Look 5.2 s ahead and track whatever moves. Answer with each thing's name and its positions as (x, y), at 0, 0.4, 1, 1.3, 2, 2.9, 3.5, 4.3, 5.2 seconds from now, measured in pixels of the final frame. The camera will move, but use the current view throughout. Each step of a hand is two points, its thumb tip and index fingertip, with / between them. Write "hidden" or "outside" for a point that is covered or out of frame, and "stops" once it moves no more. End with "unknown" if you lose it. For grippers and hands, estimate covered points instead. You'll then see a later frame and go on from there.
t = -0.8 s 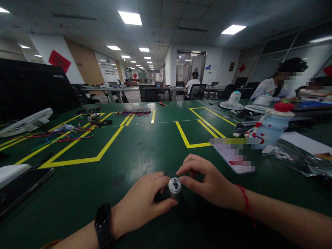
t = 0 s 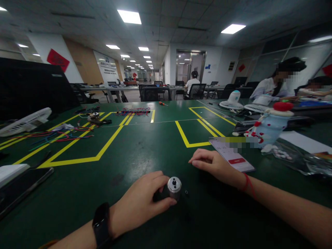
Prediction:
small dark metal ring: (187, 192) (187, 192) (180, 176) (175, 178) (176, 183) (174, 182) (178, 188) (184, 196) (176, 183)
right hand: (192, 165)/(189, 166) (191, 168)/(190, 171) (182, 180)/(179, 175) (177, 181)/(173, 178) (189, 165)/(187, 165) (176, 186)/(174, 184) (187, 194)/(184, 189) (188, 199)/(185, 194) (194, 150)/(191, 151)

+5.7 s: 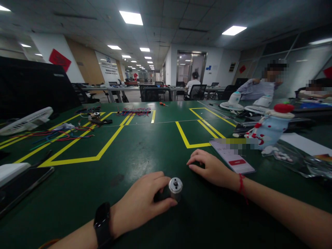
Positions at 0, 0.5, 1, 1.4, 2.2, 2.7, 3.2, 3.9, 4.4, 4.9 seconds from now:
small dark metal ring: (176, 183) (181, 173) (187, 194) (187, 194) (181, 175) (174, 183) (176, 183) (180, 172) (186, 189) (186, 189)
right hand: (191, 166)/(188, 166) (182, 176)/(182, 176) (187, 191)/(185, 187) (187, 189)/(185, 187) (182, 179)/(182, 178) (178, 186)/(174, 184) (193, 155)/(191, 157) (182, 174)/(181, 172) (188, 177)/(187, 175) (190, 175)/(189, 170)

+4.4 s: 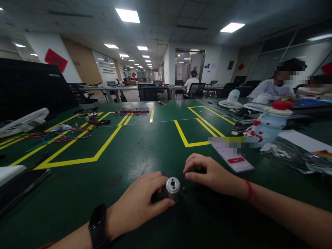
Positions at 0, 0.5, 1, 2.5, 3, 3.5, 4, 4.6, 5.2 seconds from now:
small dark metal ring: (184, 189) (184, 189) (171, 183) (181, 177) (184, 191) (184, 191) (173, 181) stops
right hand: (186, 177)/(185, 175) (188, 174)/(187, 169) (174, 183)/(170, 180) (183, 180)/(182, 179) (192, 157)/(190, 161) (187, 192)/(184, 180) (177, 184)/(172, 182) (197, 146)/(194, 146) (184, 163)/(182, 162)

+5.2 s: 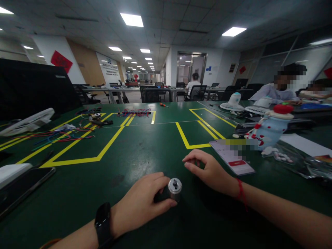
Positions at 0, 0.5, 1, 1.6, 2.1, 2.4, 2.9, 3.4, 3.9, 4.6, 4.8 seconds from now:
small dark metal ring: (175, 184) (175, 179) (186, 192) (188, 191) (180, 176) (176, 180) (175, 183) (175, 183) (179, 171) (186, 194) (186, 194)
right hand: (186, 164)/(184, 163) (179, 181)/(178, 179) (189, 197)/(186, 193) (193, 158)/(193, 161) (181, 179)/(180, 176) (179, 183)/(174, 181) (185, 177)/(178, 170) (189, 164)/(188, 167) (181, 175)/(179, 174) (194, 157)/(193, 159) (193, 162)/(192, 165)

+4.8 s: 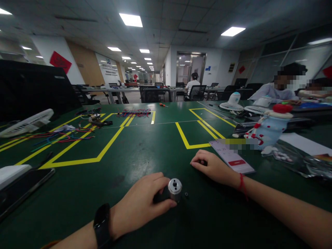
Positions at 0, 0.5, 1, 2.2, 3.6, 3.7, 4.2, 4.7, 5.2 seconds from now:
small dark metal ring: (186, 194) (182, 175) (175, 181) (186, 195) (186, 195) (186, 195) (186, 195) (173, 183) (175, 184)
right hand: (193, 163)/(192, 165) (182, 178)/(181, 177) (177, 183)/(175, 182) (191, 162)/(191, 164) (188, 184)/(185, 180) (192, 163)/(190, 165) (189, 203)/(185, 193) (176, 185)/(171, 185) (191, 157)/(188, 159)

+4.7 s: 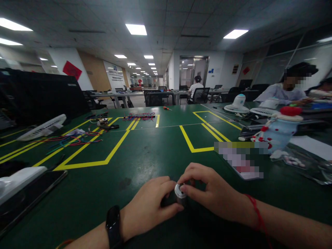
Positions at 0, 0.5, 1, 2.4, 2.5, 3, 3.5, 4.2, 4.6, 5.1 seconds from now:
small dark metal ring: (180, 187) (181, 188) (179, 186) (188, 198) (188, 183) (181, 187) (181, 187) (185, 173) (191, 195) (193, 196)
right hand: (183, 189)/(178, 189) (197, 161)/(193, 163) (182, 191)/(178, 186) (193, 202)/(190, 198) (191, 186)/(189, 184) (187, 184)/(180, 180) (204, 152)/(202, 154) (187, 175)/(187, 177) (193, 201)/(189, 196) (198, 165)/(197, 166)

